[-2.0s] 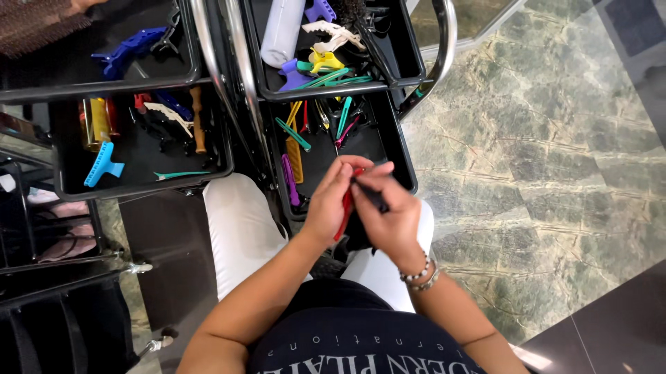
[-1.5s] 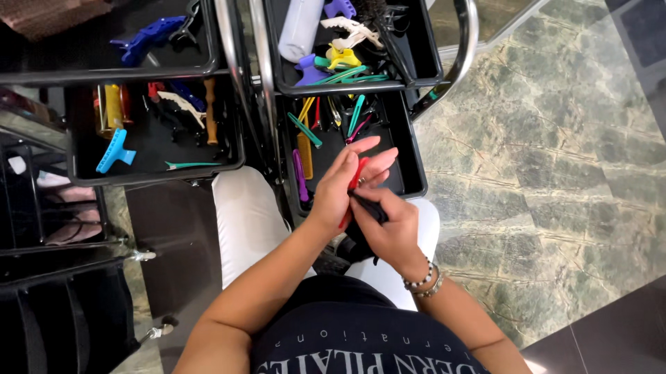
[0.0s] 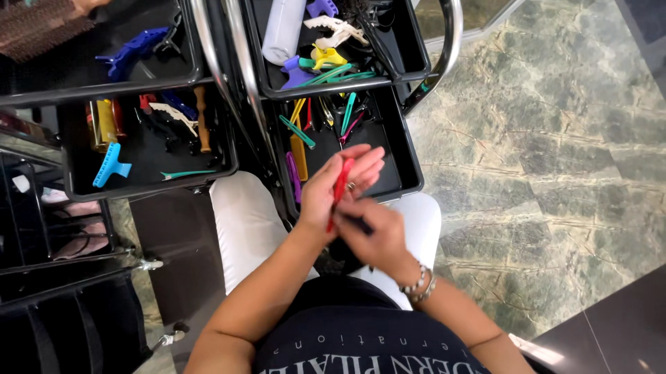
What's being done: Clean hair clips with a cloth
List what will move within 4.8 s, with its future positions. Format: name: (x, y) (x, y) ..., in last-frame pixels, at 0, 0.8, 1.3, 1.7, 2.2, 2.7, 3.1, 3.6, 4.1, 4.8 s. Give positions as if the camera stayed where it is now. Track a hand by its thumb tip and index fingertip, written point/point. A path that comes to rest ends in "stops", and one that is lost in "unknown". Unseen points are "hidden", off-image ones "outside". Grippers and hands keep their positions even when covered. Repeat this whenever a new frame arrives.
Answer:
red and silver hair clip: (339, 190) (342, 189) (339, 188) (333, 182) (342, 181) (345, 184) (351, 187) (337, 181) (341, 181) (349, 200)
black cloth: (355, 224) (359, 216) (360, 201) (353, 221) (351, 221) (353, 214) (357, 208) (346, 225) (346, 223) (368, 211)
left hand: (338, 156)/(365, 147) (339, 154)/(365, 144) (336, 156)/(358, 145) (331, 149)/(341, 135) (314, 148)/(358, 141) (325, 154)/(361, 151) (344, 162)/(369, 163) (340, 158)/(348, 143) (341, 165)/(355, 145) (335, 163)/(366, 156)
right hand: (333, 218)/(334, 207) (341, 207)/(342, 197) (342, 194)/(342, 188) (337, 220)/(336, 210) (334, 218)/(334, 206) (339, 210)/(337, 200) (345, 203)/(344, 194) (328, 221)/(330, 210) (328, 219)/(330, 208) (359, 171)/(362, 164)

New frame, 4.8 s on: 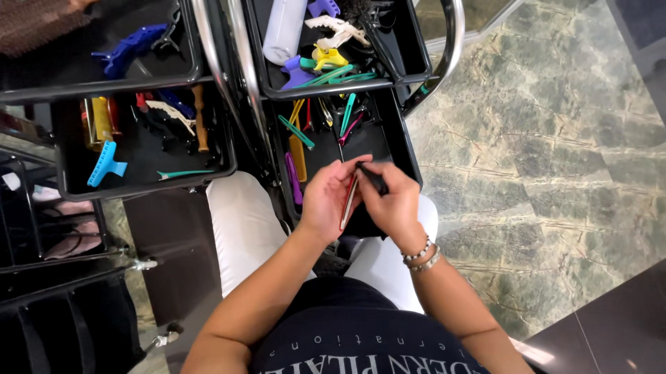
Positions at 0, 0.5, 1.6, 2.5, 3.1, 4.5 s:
red and silver hair clip: (349, 202) (350, 202) (346, 182) (346, 202) (346, 182) (340, 186)
black cloth: (367, 213) (367, 215) (356, 203) (361, 216) (353, 215) (349, 222)
left hand: (334, 164)/(365, 157) (333, 163)/(368, 155) (322, 159)/(359, 154) (328, 164)/(359, 159) (324, 157)/(359, 152) (347, 166)/(347, 148)
right hand: (359, 173)/(362, 165) (360, 178)/(363, 172) (341, 194)/(343, 189) (352, 178)/(354, 171) (336, 210)/(337, 204) (335, 221)/(335, 212)

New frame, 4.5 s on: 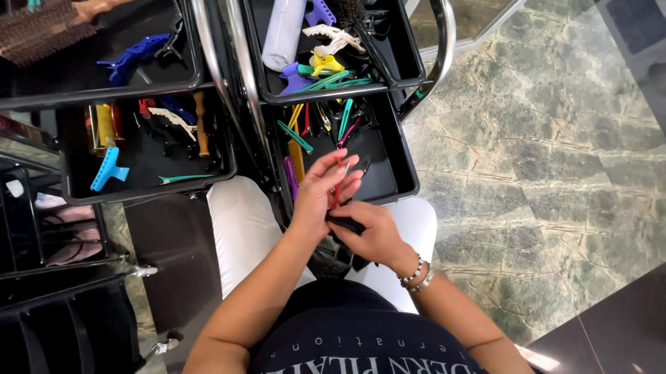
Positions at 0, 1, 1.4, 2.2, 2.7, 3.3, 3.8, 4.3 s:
red and silver hair clip: (337, 189) (341, 186) (345, 203) (342, 198) (331, 187) (334, 176) (326, 192) (341, 204)
black cloth: (346, 224) (349, 213) (364, 195) (362, 198) (341, 227) (351, 221) (348, 232) (363, 202)
left hand: (343, 169)/(343, 152) (341, 166)/(347, 165) (343, 169)/(353, 164) (339, 169)/(349, 160) (327, 160)/(344, 157) (342, 164)/(347, 158) (324, 158)/(351, 155) (339, 169)/(373, 170)
right hand: (332, 223)/(332, 214) (333, 207)/(335, 200) (351, 185)/(354, 177) (347, 188)/(351, 182) (325, 224)/(331, 215) (336, 212)/(340, 207) (329, 226)/(330, 216) (351, 193)/(353, 185)

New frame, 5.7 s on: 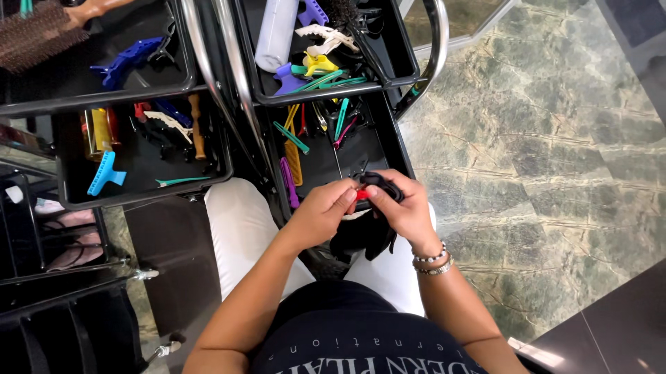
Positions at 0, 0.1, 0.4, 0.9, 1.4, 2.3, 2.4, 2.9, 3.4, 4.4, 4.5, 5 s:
red and silver hair clip: (359, 195) (362, 195) (364, 192) (367, 191) (364, 190) (361, 187) (351, 208) (361, 219) (343, 197) (338, 181) (342, 180) (337, 175)
black cloth: (370, 225) (371, 226) (376, 216) (375, 215) (380, 214) (372, 214) (377, 211) (377, 236) (372, 218) (344, 225) (350, 219) (342, 230)
left hand: (356, 187)/(353, 210) (356, 190)/(351, 209) (358, 192)/(365, 188) (362, 194)/(364, 184) (358, 183)/(364, 196) (358, 179)/(366, 194) (356, 178)/(364, 192) (366, 204)/(369, 214) (345, 169)/(356, 175) (334, 154)/(349, 169) (338, 155)/(354, 170) (331, 159)/(344, 169)
right hand: (368, 186)/(366, 180) (367, 186)/(365, 184) (391, 172)/(382, 168) (382, 175)/(380, 172) (391, 173)/(389, 160) (376, 182)/(371, 178) (393, 175)/(385, 167) (367, 209)/(358, 195) (380, 188)/(395, 171) (331, 219)/(334, 212) (334, 212)/(336, 205) (327, 218)/(332, 209)

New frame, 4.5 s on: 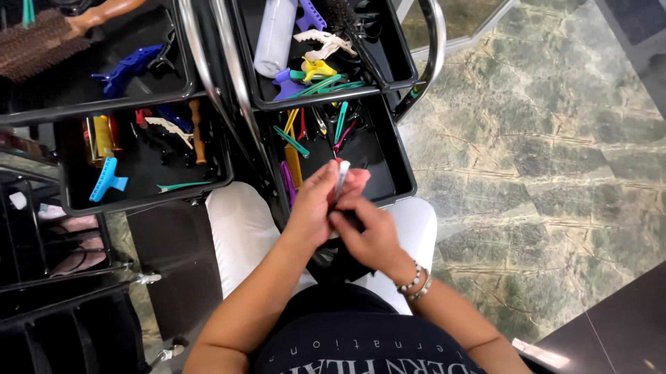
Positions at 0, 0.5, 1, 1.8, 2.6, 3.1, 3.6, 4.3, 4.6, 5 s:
red and silver hair clip: (339, 184) (335, 179) (342, 182) (348, 199) (347, 213) (350, 203) (354, 210) (349, 208) (341, 214) (341, 216)
black cloth: (348, 222) (340, 234) (368, 221) (372, 222) (377, 233) (369, 228) (377, 232) (376, 224) (367, 210) (372, 220)
left hand: (335, 159)/(352, 173) (328, 163)/(341, 172) (348, 187)/(347, 174) (355, 203)/(355, 192) (354, 219)/(355, 208) (355, 208)/(355, 197) (362, 215)/(364, 203) (342, 185)/(368, 184) (342, 182)/(365, 180) (341, 186)/(363, 177)
right hand: (332, 216)/(334, 209) (325, 222)/(330, 213) (383, 186)/(375, 180) (373, 188)/(369, 183) (361, 212)/(358, 208) (368, 193)/(364, 189) (370, 201)/(368, 196) (365, 190)/(367, 180) (355, 198)/(356, 191) (361, 190)/(362, 183)

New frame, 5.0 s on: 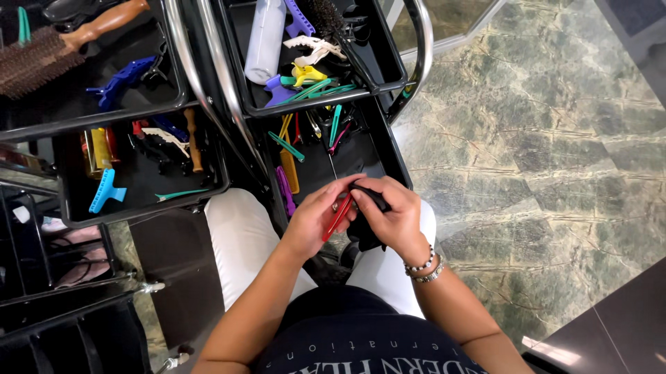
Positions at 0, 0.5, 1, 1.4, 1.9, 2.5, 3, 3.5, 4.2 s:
red and silver hair clip: (337, 217) (334, 231) (330, 216) (321, 205) (327, 210) (325, 204) (349, 201) (386, 180) (382, 198)
black cloth: (367, 220) (354, 214) (349, 223) (343, 233) (349, 227) (335, 232) (367, 227) (359, 232) (367, 249)
left hand: (336, 187)/(358, 178) (330, 181)/(357, 173) (334, 176)/(343, 153) (320, 165)/(329, 145) (329, 170)/(340, 153) (326, 169)/(335, 155) (331, 174)/(346, 168) (354, 200)/(369, 187) (364, 209)/(367, 212)
right hand: (355, 191)/(356, 183) (336, 206)/(338, 199) (330, 214)/(329, 206) (325, 227)/(323, 219) (329, 222)/(327, 213) (309, 248)/(318, 210) (364, 211)/(358, 198) (357, 199)/(356, 188) (365, 200)/(369, 196)

